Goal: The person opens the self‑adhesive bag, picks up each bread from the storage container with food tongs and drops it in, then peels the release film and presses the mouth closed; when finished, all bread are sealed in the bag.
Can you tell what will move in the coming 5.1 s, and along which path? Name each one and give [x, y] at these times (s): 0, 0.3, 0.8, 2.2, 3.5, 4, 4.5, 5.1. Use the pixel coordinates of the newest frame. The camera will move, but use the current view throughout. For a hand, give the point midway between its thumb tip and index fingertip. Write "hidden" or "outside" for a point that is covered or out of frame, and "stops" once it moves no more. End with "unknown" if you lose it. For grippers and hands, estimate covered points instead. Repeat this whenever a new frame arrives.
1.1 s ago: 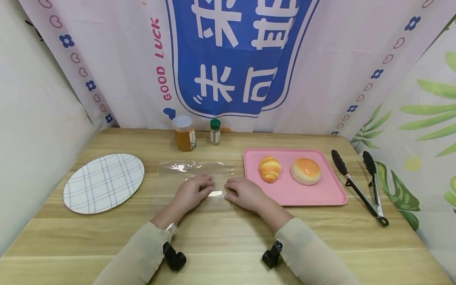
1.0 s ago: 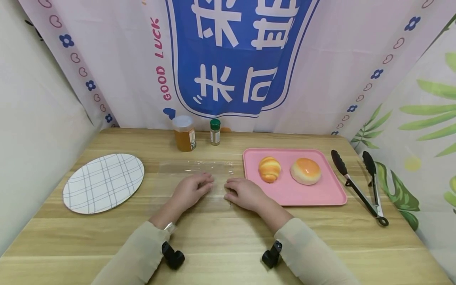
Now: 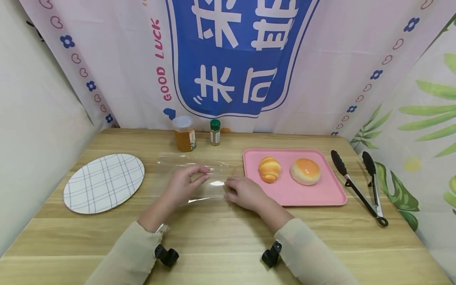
round golden bun: [306, 171] [306, 171] [306, 171] [306, 171] [299, 169] [254, 179] [230, 185] [211, 186]
black and steel food tongs: [362, 189] [362, 189] [362, 189] [352, 185] [323, 186] [286, 191] [258, 188] [234, 188]
right hand: [218, 189] [223, 183] [299, 168] [347, 186] [323, 191] [286, 193] [260, 189] [237, 190]

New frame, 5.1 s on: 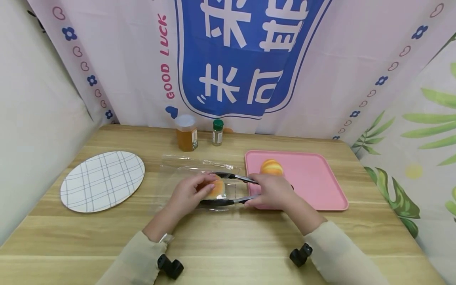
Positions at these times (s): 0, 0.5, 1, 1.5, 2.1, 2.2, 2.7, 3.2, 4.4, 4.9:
clear self-adhesive plastic bag: [197, 185] [197, 185] [195, 186] [192, 186] [190, 187] stops
round golden bun: [214, 188] [199, 186] [183, 184] [181, 185] stops
black and steel food tongs: [239, 191] [227, 190] [220, 191] [218, 192] [217, 192] [217, 192] [226, 188] [237, 191] [306, 178] [304, 181]
right hand: [239, 192] [225, 191] [218, 191] [217, 191] [210, 191] [212, 192] [223, 189] [236, 191] [306, 181] [305, 184]

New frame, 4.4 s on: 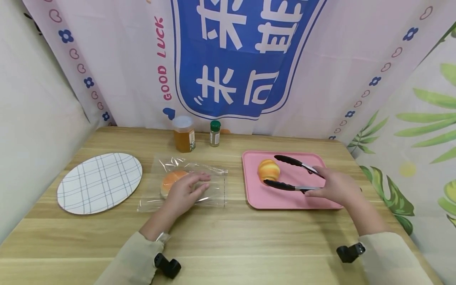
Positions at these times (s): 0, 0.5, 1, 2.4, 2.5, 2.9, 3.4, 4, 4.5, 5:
striped croissant bread: [269, 172] [269, 171] [250, 181] [209, 183] stops
black and steel food tongs: [302, 177] [301, 180] [286, 191] [240, 194] [239, 194] [241, 193] [271, 189] [346, 177] [361, 183] [359, 183]
right hand: [302, 180] [301, 183] [286, 193] [239, 197] [239, 198] [239, 196] [269, 189] [338, 180] [358, 184] [354, 182]

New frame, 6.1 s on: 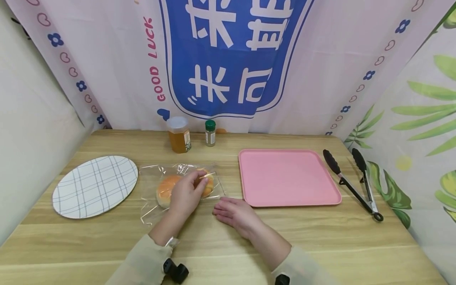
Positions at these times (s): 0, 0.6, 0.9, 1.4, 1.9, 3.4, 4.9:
clear self-adhesive plastic bag: [182, 192] [180, 199] [178, 201] [182, 202] [184, 201] [215, 169] [215, 172]
round golden bun: [170, 191] [166, 201] [164, 204] [175, 206] [177, 206] [213, 185] [215, 187]
striped croissant bread: [204, 183] [201, 188] [199, 189] [196, 187] [197, 185] [216, 163] [215, 171]
left hand: [202, 176] [198, 179] [195, 180] [184, 163] [185, 169] [181, 153] [183, 151]
right hand: [214, 201] [205, 195] [205, 196] [207, 198] [212, 196] [243, 152] [248, 154]

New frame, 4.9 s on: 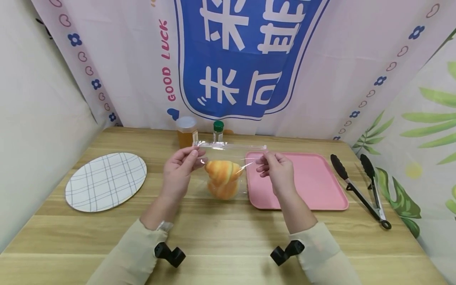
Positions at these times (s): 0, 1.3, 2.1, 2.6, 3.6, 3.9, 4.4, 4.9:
thin clear release film strip: hidden hidden hidden [212, 141] [262, 145] [271, 148] [284, 151] [293, 154]
right hand: [256, 155] [198, 148] [204, 146] [217, 142] [277, 144] [291, 147] [312, 151] [331, 156]

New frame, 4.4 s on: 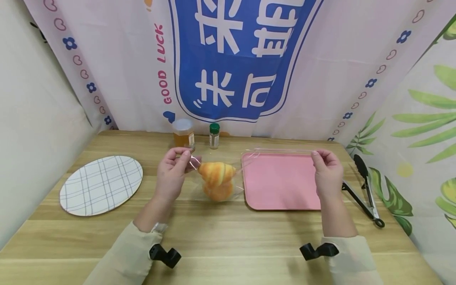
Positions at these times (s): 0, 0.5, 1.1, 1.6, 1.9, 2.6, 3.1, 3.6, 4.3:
thin clear release film strip: [279, 151] [287, 154] [315, 182] [313, 223] [309, 229] [309, 229] hidden hidden hidden
right hand: [307, 151] [325, 156] [336, 177] [334, 216] [336, 222] [319, 193] [246, 158] [247, 156] [250, 154]

